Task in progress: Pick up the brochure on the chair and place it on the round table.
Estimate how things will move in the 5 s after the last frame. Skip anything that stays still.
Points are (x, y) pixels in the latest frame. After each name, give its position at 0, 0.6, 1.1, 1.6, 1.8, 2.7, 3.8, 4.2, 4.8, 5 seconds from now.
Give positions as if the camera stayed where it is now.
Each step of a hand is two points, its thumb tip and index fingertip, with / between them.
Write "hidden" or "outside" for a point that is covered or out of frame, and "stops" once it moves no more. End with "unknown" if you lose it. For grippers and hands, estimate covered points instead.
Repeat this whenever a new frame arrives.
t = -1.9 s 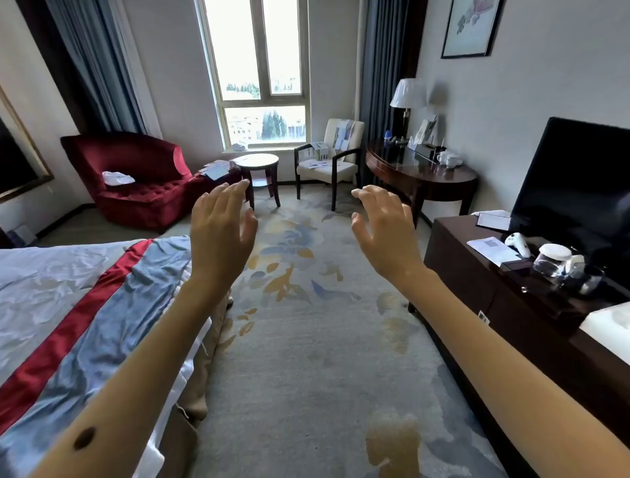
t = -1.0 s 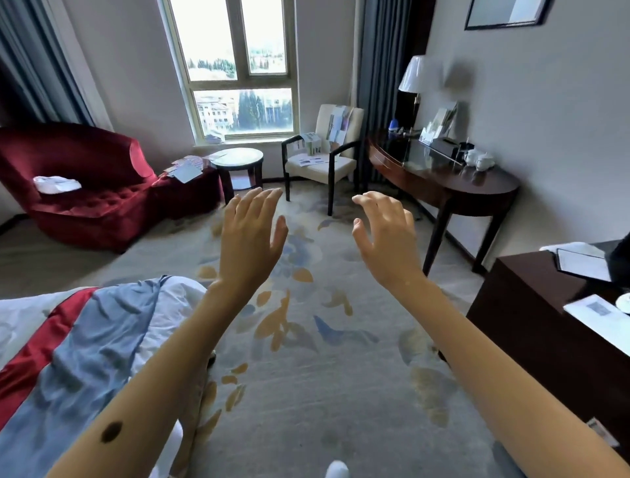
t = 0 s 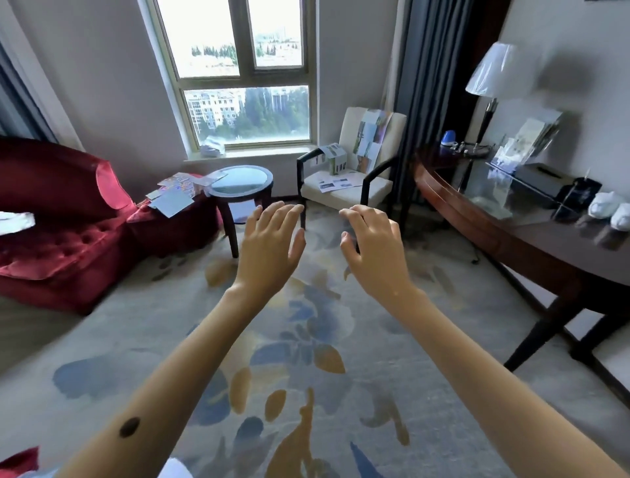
left hand: (297, 231)/(295, 210) (314, 143)/(313, 136) (306, 121)/(305, 119) (311, 114)/(312, 113) (314, 116)/(315, 114) (326, 137)/(328, 136) (320, 180)/(318, 182) (318, 173)/(318, 175) (327, 170)/(328, 171) (325, 170)/(327, 170)
right hand: (348, 233)/(344, 213) (330, 146)/(330, 139) (317, 128)/(317, 123) (321, 116)/(322, 114) (324, 117)/(324, 115) (340, 134)/(340, 135) (359, 181)/(367, 181) (361, 182)/(361, 183) (346, 171)/(347, 172) (345, 164)/(345, 170)

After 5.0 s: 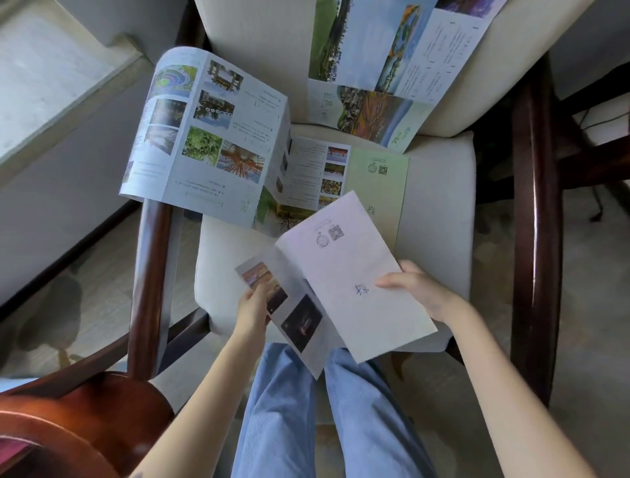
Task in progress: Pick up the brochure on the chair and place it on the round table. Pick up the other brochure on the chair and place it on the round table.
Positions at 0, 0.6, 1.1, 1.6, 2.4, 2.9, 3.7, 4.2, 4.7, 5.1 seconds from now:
pink brochure with wine jar cover: (333, 284) (316, 268) (353, 241) (355, 200) (183, 254) outside outside outside outside outside
left hand: (271, 283)/(279, 280) (292, 263)/(298, 260) (345, 262)/(351, 261) (290, 238)/(317, 225) (134, 273)/(119, 253) outside outside outside (57, 333)/(38, 317) (158, 190)/(119, 168)
right hand: (370, 283)/(366, 274) (334, 278)/(339, 267) (381, 221)/(357, 229) (387, 207)/(389, 194) (246, 228)/(238, 209) outside outside (81, 452)/(62, 455) (153, 299)/(124, 294) (290, 202)/(282, 188)

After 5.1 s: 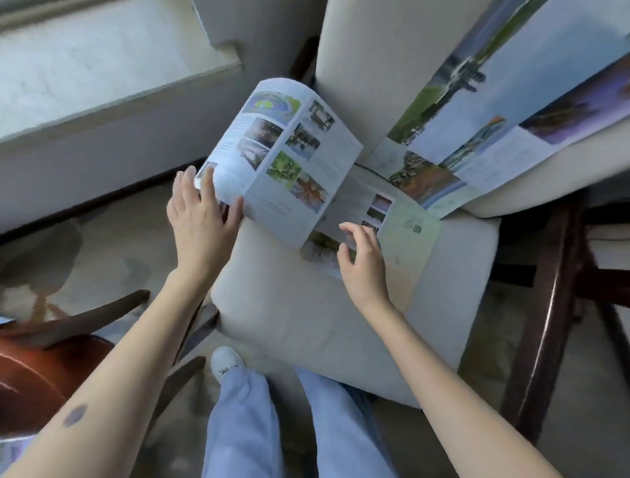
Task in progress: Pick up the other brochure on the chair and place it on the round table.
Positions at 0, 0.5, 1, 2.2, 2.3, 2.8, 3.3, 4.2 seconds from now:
green-orange brochure with blossom cover: (310, 192) (321, 199) (320, 198) (262, 283) (262, 279) (282, 233) (301, 238) (300, 252)
left hand: (237, 198)/(208, 169) (278, 224)/(257, 168) (271, 222)/(262, 169) (176, 300)/(184, 262) (164, 299)/(175, 260) (195, 292)/(199, 256) (262, 317)/(264, 277) (268, 317)/(284, 277)
right hand: (345, 242)/(340, 226) (399, 280)/(417, 283) (394, 270)/(388, 266) (313, 326)/(295, 320) (300, 334)/(280, 328) (283, 287)/(266, 280) (367, 297)/(357, 289) (351, 297)/(346, 282)

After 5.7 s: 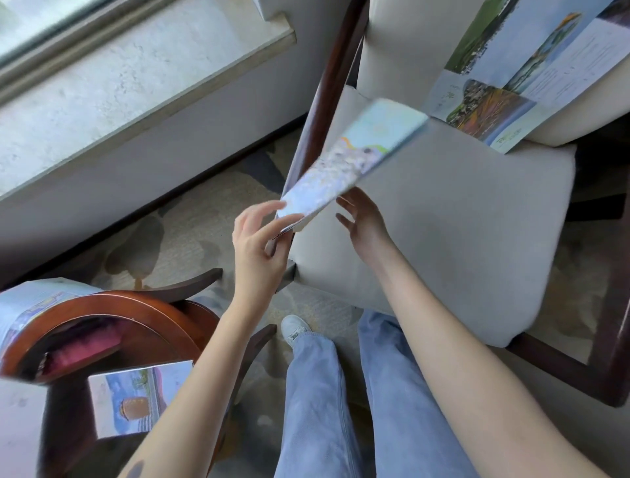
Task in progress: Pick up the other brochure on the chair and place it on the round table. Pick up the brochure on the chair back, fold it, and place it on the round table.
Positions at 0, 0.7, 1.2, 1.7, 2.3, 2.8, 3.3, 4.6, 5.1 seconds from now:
green-orange brochure with blossom cover: (346, 165) (262, 250) (148, 334) (127, 408) (137, 396) (140, 395) (118, 403) hidden hidden
long brochure with landscape photos: (527, 64) (527, 64) (527, 64) (527, 64) (527, 64) (527, 64) (527, 64) (527, 64) outside
left hand: (284, 230)/(298, 216) (172, 241)/(157, 221) (142, 357)/(137, 363) (136, 431)/(137, 445) (142, 415)/(150, 427) (146, 414)/(151, 431) (135, 399)/(147, 408) outside outside
right hand: (345, 201)/(337, 190) (302, 242)/(291, 228) (211, 324)/(204, 312) (172, 380)/(166, 368) (178, 364)/(171, 351) (177, 359)/(172, 348) (154, 365)/(141, 336) outside outside

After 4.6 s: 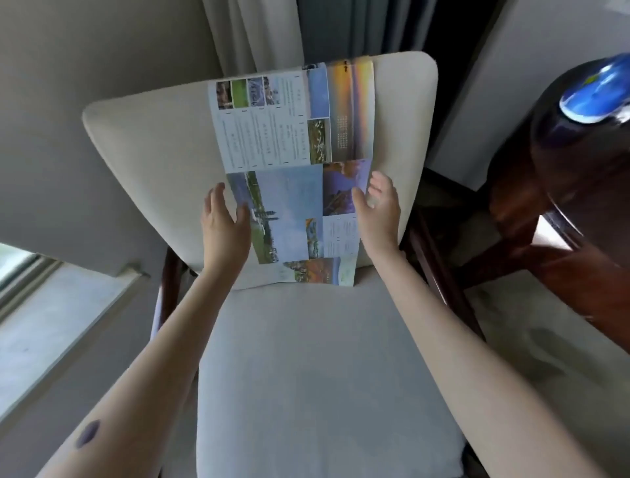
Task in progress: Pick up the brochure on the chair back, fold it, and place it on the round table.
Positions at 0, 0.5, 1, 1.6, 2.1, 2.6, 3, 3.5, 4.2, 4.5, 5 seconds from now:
long brochure with landscape photos: (295, 172) (307, 171) (264, 288) (279, 409) (264, 395) (259, 385) (285, 420) (275, 375) (269, 399) (278, 418) (215, 410)
left hand: (240, 201)/(220, 181) (238, 190)/(223, 182) (214, 363)/(213, 380) (227, 464)/(215, 449) (218, 456)/(215, 428) (255, 435)/(261, 415) outside (247, 469)/(248, 468) (252, 444)/(253, 431) (239, 440)/(236, 425) (155, 437)/(164, 415)
right hand: (355, 189)/(371, 173) (377, 178)/(394, 203) (342, 338)/(357, 362) (346, 410)/(359, 432) (329, 392)/(333, 409) (305, 388)/(317, 408) (333, 392)/(336, 396) (314, 375)/(306, 366) (286, 431)/(282, 391) (314, 392)/(312, 396) (352, 383)/(344, 329)

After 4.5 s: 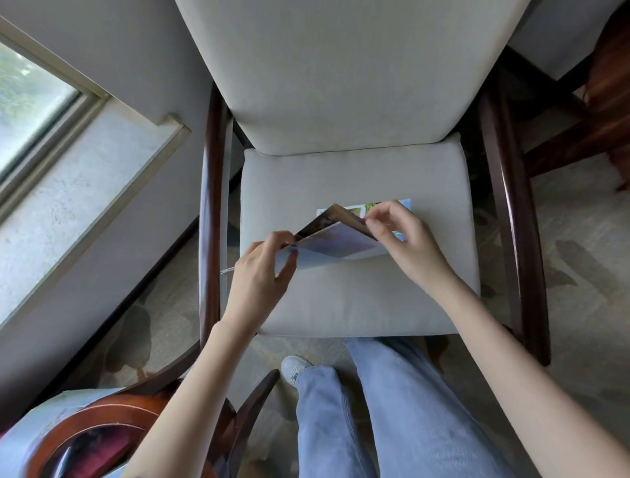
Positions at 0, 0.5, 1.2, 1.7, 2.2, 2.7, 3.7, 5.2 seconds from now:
long brochure with landscape photos: (330, 239) (275, 223) (273, 248) (291, 278) (299, 292) (208, 369) outside outside
left hand: (293, 255)/(291, 241) (226, 234)/(232, 218) (213, 244)/(214, 232) (268, 258)/(277, 251) (274, 278)/(279, 269) (163, 364)/(171, 363) outside outside
right hand: (366, 222)/(364, 224) (391, 236)/(394, 185) (367, 246)/(363, 245) (306, 223)/(306, 216) (303, 238)/(302, 227) (220, 303)/(215, 305) (179, 473)/(185, 476) outside

